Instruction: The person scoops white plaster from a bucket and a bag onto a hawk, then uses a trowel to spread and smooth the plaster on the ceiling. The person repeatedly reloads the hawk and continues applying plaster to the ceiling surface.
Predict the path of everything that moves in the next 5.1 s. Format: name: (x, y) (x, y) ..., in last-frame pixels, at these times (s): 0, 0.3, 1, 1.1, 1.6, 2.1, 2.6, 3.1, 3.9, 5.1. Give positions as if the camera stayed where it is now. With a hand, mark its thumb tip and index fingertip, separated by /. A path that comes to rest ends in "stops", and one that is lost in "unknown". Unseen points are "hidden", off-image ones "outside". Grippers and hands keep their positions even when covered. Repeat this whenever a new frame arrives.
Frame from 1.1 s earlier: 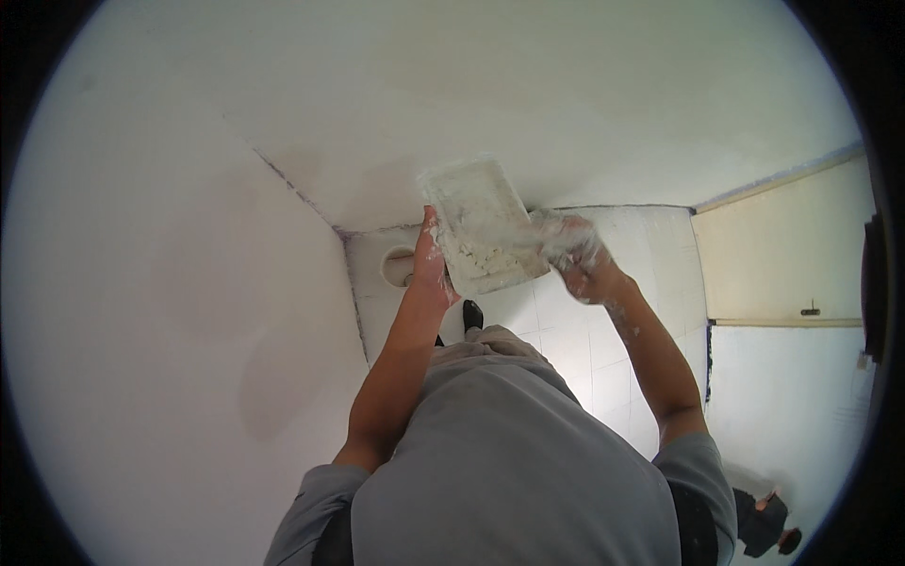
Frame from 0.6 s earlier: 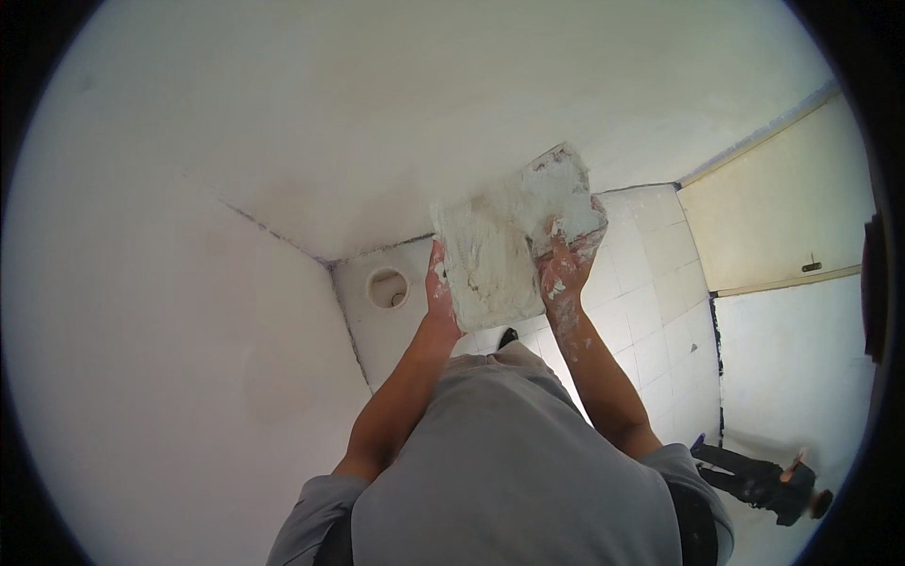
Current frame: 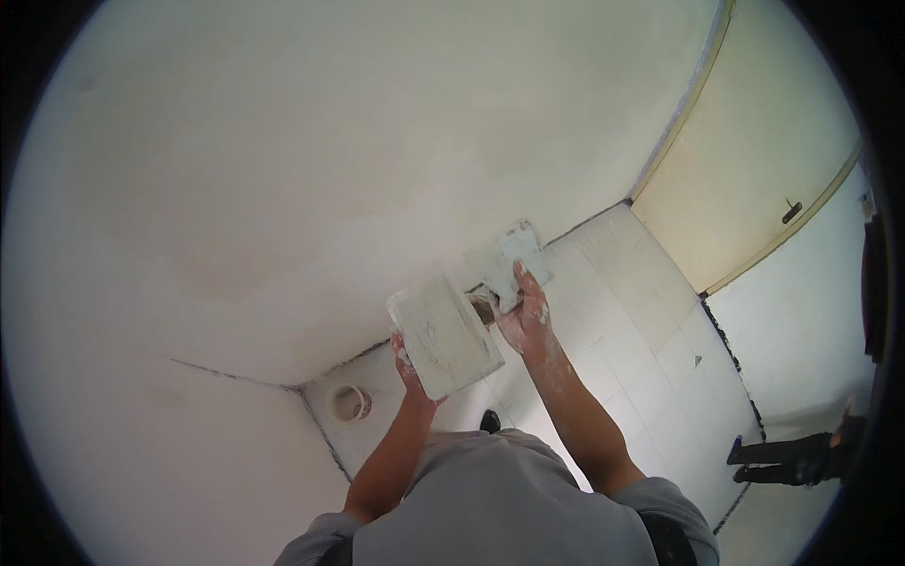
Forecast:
rectangular plaster tray (hawk): (444, 335) (444, 333) (419, 329) (421, 329) (417, 330) (409, 334) (403, 343) (396, 347) (390, 363) (404, 346)
flat plaster scraper (trowel): (509, 263) (505, 220) (539, 175) (537, 195) (541, 177) (516, 189) (464, 189) (517, 189) (534, 203) (517, 141)
left hand: (395, 335)/(436, 311) (393, 332)/(430, 308) (368, 343)/(397, 311) (367, 338)/(398, 309) (370, 343)/(393, 311) (364, 344)/(383, 318) (368, 348)/(383, 320) (360, 358)/(373, 326) (357, 377)/(363, 344) (367, 359)/(380, 316)
right hand: (521, 268)/(506, 256) (515, 212)/(503, 207) (548, 156)/(536, 154) (543, 173)/(535, 172) (545, 182)/(539, 175) (507, 209)/(525, 193) (444, 217)/(453, 188) (527, 196)/(529, 191) (519, 210)/(527, 201) (524, 142)/(516, 140)

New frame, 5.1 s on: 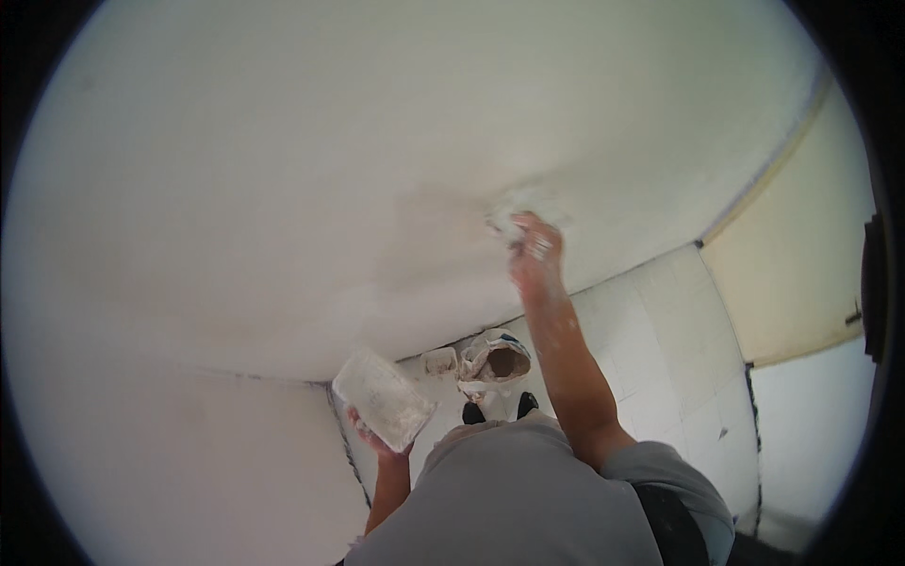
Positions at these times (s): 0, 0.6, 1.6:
rectangular plaster tray (hawk): (383, 399) (479, 320) (500, 326)
flat plaster scraper (trowel): (520, 215) (552, 262) (542, 274)
left hand: (350, 406)/(372, 372) (421, 318)/(468, 289) (440, 308)/(493, 289)
right hand: (527, 218)/(521, 213) (550, 299)/(556, 261) (541, 293)/(534, 256)

